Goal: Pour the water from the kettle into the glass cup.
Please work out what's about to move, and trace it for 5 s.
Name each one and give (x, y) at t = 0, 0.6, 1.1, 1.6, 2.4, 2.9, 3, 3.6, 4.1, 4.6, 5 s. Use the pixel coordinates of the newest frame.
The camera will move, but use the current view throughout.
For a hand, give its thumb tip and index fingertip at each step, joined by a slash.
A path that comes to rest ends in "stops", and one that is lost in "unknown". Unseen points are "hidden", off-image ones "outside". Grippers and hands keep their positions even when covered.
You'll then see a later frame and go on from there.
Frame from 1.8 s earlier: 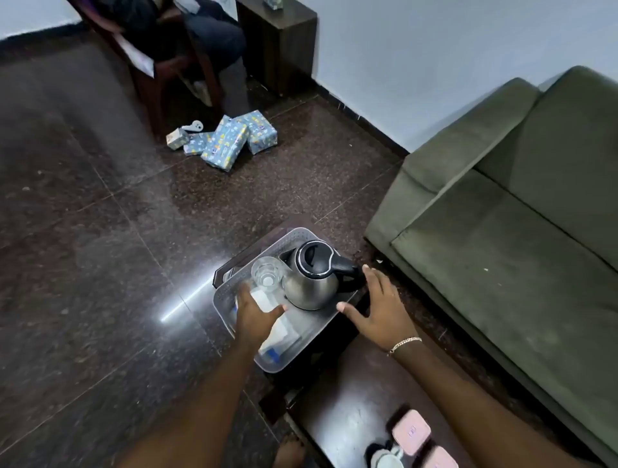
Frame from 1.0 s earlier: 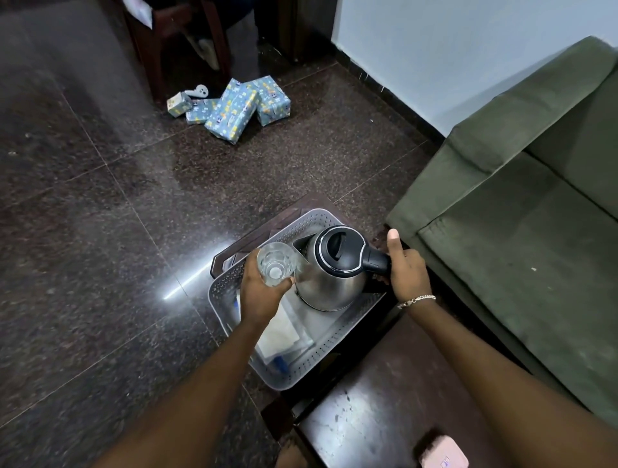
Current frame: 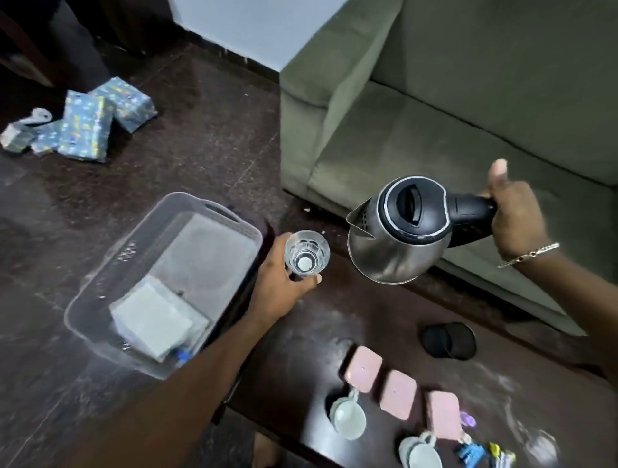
steel electric kettle: (404, 230) (483, 286) (474, 291) (471, 291) (471, 291) (471, 289) (470, 289) (466, 287) (475, 281) (455, 264) (343, 235)
clear drinking glass: (306, 255) (396, 313) stops
left hand: (319, 279)/(300, 240) (400, 337)/(392, 300) (401, 336)/(393, 299) (403, 335)/(395, 298) (404, 337)/(396, 298) (403, 336)/(395, 299) (403, 336)/(395, 298) (403, 336)/(394, 298) (410, 340)/(390, 296) (395, 325)/(368, 269) (293, 301)/(265, 241)
right hand: (497, 162)/(492, 220) (505, 233)/(533, 267) (477, 257)/(504, 273) (465, 260)/(501, 276) (462, 261)/(503, 276) (464, 260)/(504, 274) (463, 260)/(501, 275) (463, 256)/(494, 270) (485, 239)/(515, 261) (503, 207)/(519, 242) (399, 167)/(405, 205)

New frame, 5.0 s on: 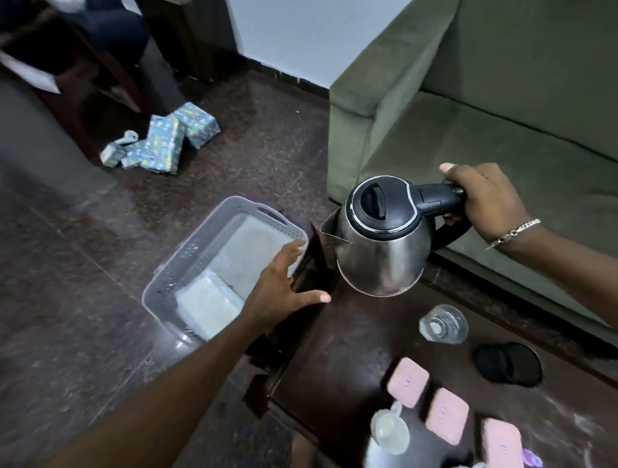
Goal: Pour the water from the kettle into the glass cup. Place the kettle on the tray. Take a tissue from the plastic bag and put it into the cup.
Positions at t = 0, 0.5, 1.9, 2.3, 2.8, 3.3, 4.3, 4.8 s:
steel electric kettle: (382, 234) (257, 221) (245, 237) stops
clear plastic bag with blue zip: (209, 305) (209, 305) (209, 311) (211, 300) (246, 314) (401, 339) (605, 378) (601, 381)
white tissue: (207, 307) (207, 307) (208, 311) (209, 301) (247, 309) (406, 320) (525, 325) (600, 328)
left hand: (331, 297)/(306, 238) (246, 255)/(218, 204) (207, 308)/(190, 289) (201, 313)/(204, 306) (237, 344)/(238, 330) (375, 314)/(386, 325) (574, 365)/(588, 364) (570, 366)/(600, 352)
right hand: (440, 164)/(447, 203) (289, 165)/(303, 195) (214, 309)/(222, 301) (231, 276)/(215, 312) (254, 313)/(250, 309) (411, 345)/(405, 334) outside outside

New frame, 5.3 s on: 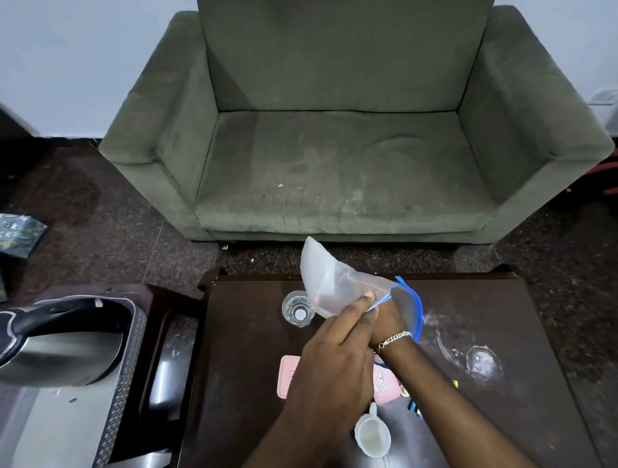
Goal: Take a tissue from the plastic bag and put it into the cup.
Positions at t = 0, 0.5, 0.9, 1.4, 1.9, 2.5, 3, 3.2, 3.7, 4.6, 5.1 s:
clear plastic bag with blue zip: (352, 290) (341, 286) (312, 288) (302, 308) (292, 318) (292, 321) (302, 315) (310, 312) (336, 326) (346, 293) (356, 297)
white tissue: (321, 273) (308, 275) (311, 283) (366, 285) (382, 290) (367, 303) stops
left hand: (360, 343)/(377, 309) (330, 327)/(341, 289) (287, 303)/(292, 272) (271, 311)/(279, 279) (257, 321)/(269, 291) (260, 319)/(271, 292) (271, 303)/(275, 293) (290, 290)/(281, 290) (293, 338)/(278, 316) (319, 297)/(313, 263) (315, 284)/(313, 264)
right hand: (358, 289)/(344, 298) (331, 291)/(322, 297) (313, 297)/(332, 303) (389, 270)/(379, 268) (402, 286)/(392, 281) (378, 297)/(376, 291) (320, 340)/(324, 305) (334, 340)/(340, 329) (369, 292)/(388, 285) (384, 295)/(381, 267) (398, 288)/(393, 276)

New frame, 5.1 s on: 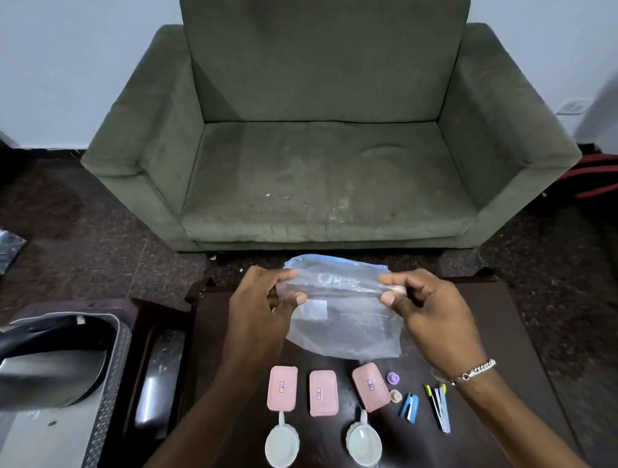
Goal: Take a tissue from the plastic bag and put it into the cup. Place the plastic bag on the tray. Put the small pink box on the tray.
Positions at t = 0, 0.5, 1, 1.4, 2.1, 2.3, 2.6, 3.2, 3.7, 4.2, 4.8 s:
clear plastic bag with blue zip: (342, 305) (309, 315) (160, 357) (31, 459) outside outside outside outside stops
small pink box: (323, 393) (323, 393) (323, 393) (323, 393) (323, 393) (323, 393) (323, 393) (323, 393) (323, 393) (321, 391) (312, 382)
left hand: (302, 294)/(299, 273) (257, 286)/(251, 303) (129, 362)/(117, 355) outside outside/(1, 454) outside/(27, 446) outside/(27, 448) outside/(22, 448) (201, 405)/(204, 369) (287, 415)/(286, 360) (278, 400)/(276, 349)
right hand: (383, 295)/(377, 283) (357, 277)/(359, 292) (192, 343)/(191, 327) (76, 449)/(72, 442) (50, 461)/(56, 463) (38, 467)/(36, 458) (65, 464)/(53, 449) outside/(49, 454) (243, 393)/(246, 372) (325, 416)/(320, 364) (309, 408)/(314, 355)

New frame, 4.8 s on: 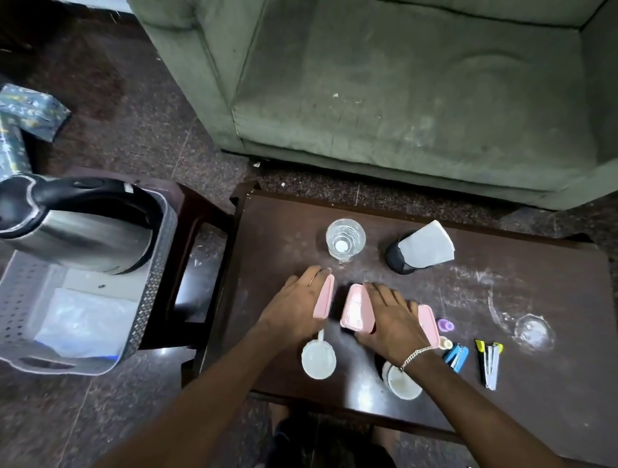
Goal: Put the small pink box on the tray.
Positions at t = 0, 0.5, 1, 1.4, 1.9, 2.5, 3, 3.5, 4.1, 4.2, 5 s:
small pink box: (323, 297) (102, 300) (62, 323) (77, 326) (65, 322) stops
small pink box: (358, 309) (190, 294) (91, 322) (111, 325) stops
small pink box: (428, 325) (428, 325) (428, 325) (428, 325) (428, 325) (428, 325) (416, 323) (416, 323) (406, 314) (400, 311) (110, 306)
small purple and cream bottles: (445, 334) (445, 334) (445, 334) (445, 334) (445, 334) (445, 334) (445, 334) (444, 329) (440, 321) (433, 316) (179, 286)
left hand: (323, 318)/(327, 268) (106, 333)/(112, 257) (63, 355)/(75, 288) (68, 355)/(85, 291) (78, 351)/(81, 272) (323, 338)/(329, 269) (428, 359)/(426, 300) (424, 349)/(424, 297) (411, 336)/(414, 285) (402, 333)/(408, 282) (102, 347)/(97, 276)
right hand: (355, 333)/(367, 283) (173, 334)/(192, 258) (47, 350)/(105, 293) (98, 354)/(111, 296) (101, 354)/(119, 284) (352, 333)/(369, 284) (452, 345)/(457, 322) (450, 344)/(440, 318) (444, 323)/(437, 316) (440, 320)/(432, 309) (180, 289)/(171, 280)

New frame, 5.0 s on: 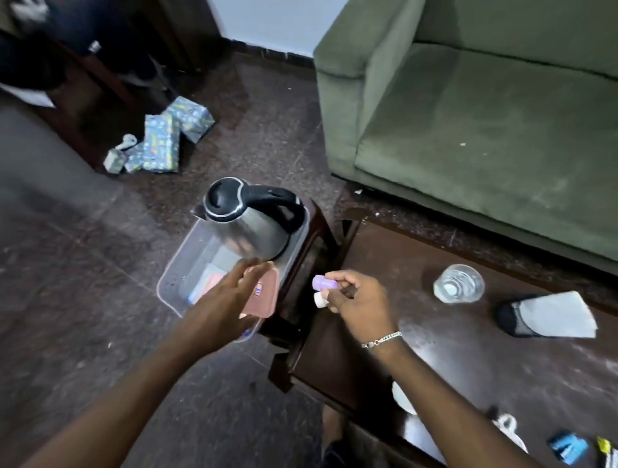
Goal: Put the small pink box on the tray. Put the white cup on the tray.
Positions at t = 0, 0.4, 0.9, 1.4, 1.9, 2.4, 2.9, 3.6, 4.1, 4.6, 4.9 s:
small pink box: (261, 290) (184, 283) stops
small purple and cream bottles: (323, 290) (245, 291) (243, 296) (242, 300) stops
white cup: (404, 398) (404, 398) (404, 398) (404, 398) (408, 395) (412, 393) (407, 391) (348, 326) (222, 268) (208, 250) (214, 250)
white cup: (509, 434) (509, 434) (509, 434) (509, 434) (509, 434) (487, 432) (486, 438) (407, 347) (285, 273) (264, 270) (266, 270)
left hand: (256, 322)/(267, 265) (174, 304)/(187, 261) (179, 301)/(200, 263) (172, 304)/(197, 255) (297, 318)/(304, 280) (424, 422)/(427, 370) (408, 414)/(416, 374) (347, 351)/(354, 306) (224, 289)/(219, 250) (209, 265)/(204, 231) (215, 265)/(212, 234)
right hand: (327, 293)/(323, 283) (242, 290)/(247, 287) (234, 294)/(245, 284) (229, 313)/(245, 278) (328, 341)/(348, 307) (463, 429)/(480, 396) (482, 466)/(492, 421) (401, 368)/(409, 326) (270, 288)/(283, 252) (251, 277)/(265, 254) (251, 277)/(268, 254)

